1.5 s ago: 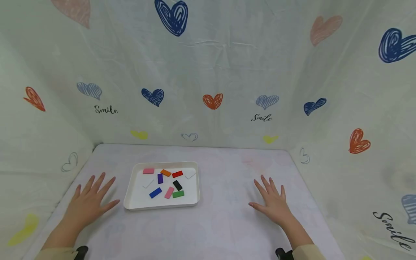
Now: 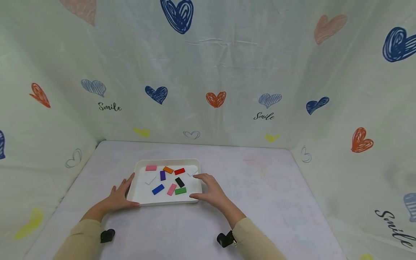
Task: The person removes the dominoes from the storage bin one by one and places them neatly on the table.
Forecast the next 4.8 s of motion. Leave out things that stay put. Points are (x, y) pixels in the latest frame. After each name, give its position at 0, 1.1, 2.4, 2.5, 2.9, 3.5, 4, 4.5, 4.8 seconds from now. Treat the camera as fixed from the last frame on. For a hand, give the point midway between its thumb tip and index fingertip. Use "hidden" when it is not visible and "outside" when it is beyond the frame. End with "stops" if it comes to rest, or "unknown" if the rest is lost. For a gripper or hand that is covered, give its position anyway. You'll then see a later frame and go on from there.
pink domino: (172, 189) (172, 189) (172, 189) (173, 188) (174, 186) (180, 180) (194, 176) (207, 175) (213, 176)
right hand: (189, 187) (168, 188) (167, 192) (167, 191) (169, 189) (175, 182) (189, 177) (203, 176) (208, 178)

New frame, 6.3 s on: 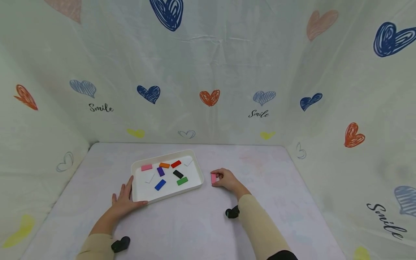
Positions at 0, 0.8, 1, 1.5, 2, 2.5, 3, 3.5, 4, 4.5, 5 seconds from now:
green domino: (182, 181) (182, 181) (182, 181) (182, 181) (182, 181) (180, 182) (182, 183) (183, 183) (183, 180) (189, 174) (200, 173)
right hand: (209, 181) (207, 172) (198, 172) (179, 179) (177, 183) (176, 185) (177, 186) (177, 187) (176, 180) (182, 174) (193, 174)

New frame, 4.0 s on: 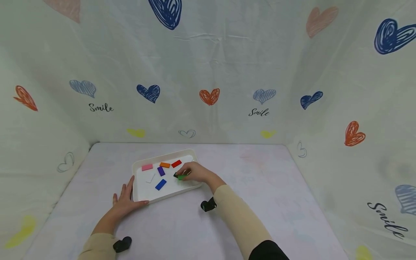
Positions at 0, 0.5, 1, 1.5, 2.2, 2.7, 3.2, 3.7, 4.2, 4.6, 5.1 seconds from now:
green domino: (181, 178) (187, 172) (198, 171) (209, 171) (220, 176) stops
right hand: (176, 179) (182, 174) (194, 173) (205, 174) (216, 179) (216, 179) (216, 179) (216, 179) (216, 179) (217, 179) (215, 173)

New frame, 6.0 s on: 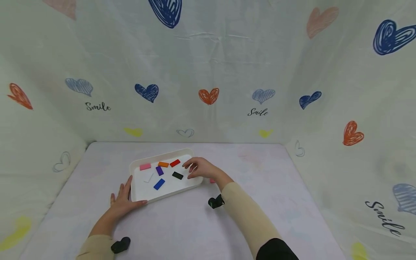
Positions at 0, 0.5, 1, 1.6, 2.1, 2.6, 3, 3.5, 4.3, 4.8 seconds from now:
black domino: (177, 176) (177, 176) (178, 176) (178, 176) (179, 176) (178, 176) (182, 172) (199, 165) (221, 170) (226, 175)
right hand: (182, 173) (176, 177) (175, 179) (174, 178) (175, 180) (175, 179) (179, 175) (196, 168) (219, 173) (224, 178)

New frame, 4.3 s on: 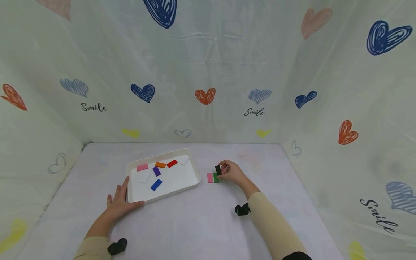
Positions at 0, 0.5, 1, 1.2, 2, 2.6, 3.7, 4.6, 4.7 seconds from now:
right hand: (216, 173) (221, 178) (221, 179) (220, 179) (219, 179) (220, 178) (202, 170) (167, 179) (163, 181)

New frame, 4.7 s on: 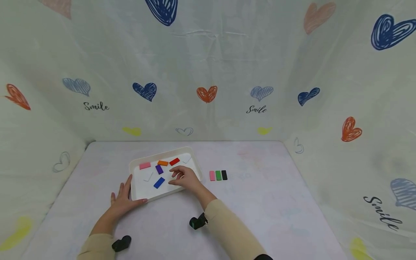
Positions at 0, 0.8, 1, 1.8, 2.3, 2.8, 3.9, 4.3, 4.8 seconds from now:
blue domino: (159, 183) (159, 183) (159, 183) (159, 183) (161, 180) (168, 175) (189, 173) (202, 172) (216, 172)
right hand: (166, 179) (155, 183) (154, 185) (153, 187) (154, 184) (160, 179) (184, 177) (197, 177) (212, 175)

